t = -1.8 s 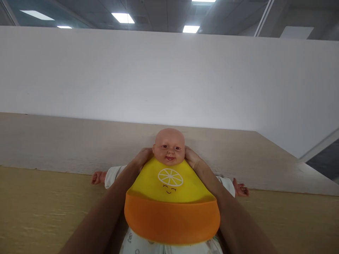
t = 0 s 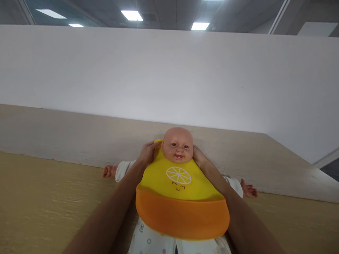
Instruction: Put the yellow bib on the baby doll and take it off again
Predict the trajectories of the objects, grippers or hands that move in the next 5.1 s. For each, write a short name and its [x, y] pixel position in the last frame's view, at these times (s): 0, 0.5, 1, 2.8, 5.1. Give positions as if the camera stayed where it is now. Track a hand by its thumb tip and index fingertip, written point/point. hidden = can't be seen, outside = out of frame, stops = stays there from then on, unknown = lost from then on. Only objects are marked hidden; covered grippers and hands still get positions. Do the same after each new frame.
left hand: [162, 144]/[162, 143] [164, 144]/[162, 140] [165, 145]/[165, 143] [166, 148]/[163, 152] [165, 145]/[165, 144]
right hand: [181, 147]/[175, 148] [181, 146]/[176, 146] [181, 147]/[177, 148] [185, 144]/[184, 148] [186, 148]/[183, 146]

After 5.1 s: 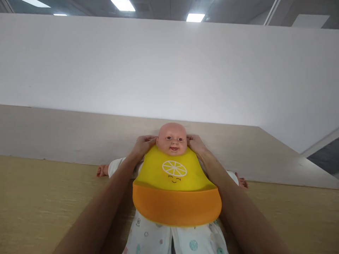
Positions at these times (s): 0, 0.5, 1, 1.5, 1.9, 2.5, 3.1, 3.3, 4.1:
yellow bib with orange pocket: [175, 183] [174, 182] [173, 180] [172, 178] [169, 176] [166, 172] [167, 169] [167, 170] [167, 182]
left hand: [161, 140]/[161, 140] [158, 141]/[160, 141] [157, 144]/[160, 146] [156, 145]/[158, 146] [154, 154]/[155, 150] [154, 150]/[155, 148] [155, 148]/[156, 145] [149, 154]/[151, 148] [141, 204]/[145, 190]

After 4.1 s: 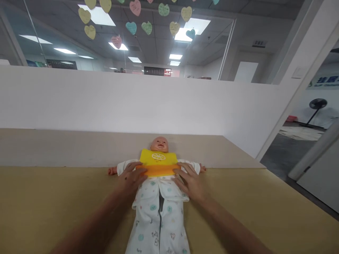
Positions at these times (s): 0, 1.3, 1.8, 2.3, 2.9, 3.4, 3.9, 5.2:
left hand: [146, 177]/[147, 172] [125, 171]/[128, 166] [126, 207]/[130, 197] outside outside outside [136, 208]/[133, 203] [137, 200]/[139, 195]
right hand: [177, 178]/[174, 172] [197, 172]/[193, 166] [193, 207]/[190, 189] [192, 220]/[190, 200] [192, 218]/[190, 201] [191, 217]/[188, 200] [186, 199]/[187, 190] [182, 197]/[190, 184]

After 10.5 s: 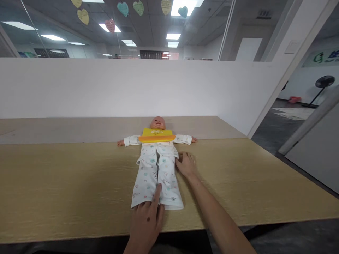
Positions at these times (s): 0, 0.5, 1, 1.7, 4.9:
yellow bib with orange pocket: [157, 135] [157, 135] [157, 135] [157, 142] [165, 203]
baby doll in white pajamas: [158, 149] [158, 149] [158, 149] [159, 152] [165, 209]
left hand: [160, 204]/[160, 185] [151, 223]/[152, 204] [140, 126]/[141, 125] [150, 123]/[154, 128] [159, 165]/[159, 162]
right hand: [177, 159]/[179, 155] [180, 162]/[178, 155] [181, 133]/[180, 132] [168, 124]/[165, 127] unknown

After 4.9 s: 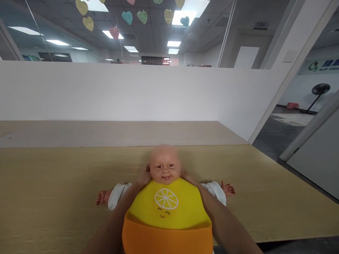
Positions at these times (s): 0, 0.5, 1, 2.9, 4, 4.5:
yellow bib with orange pocket: [167, 215] [167, 218] [165, 217] [164, 212] [245, 184] [227, 145]
left hand: [160, 172]/[161, 169] [157, 169]/[160, 163] [154, 167]/[158, 162] unknown

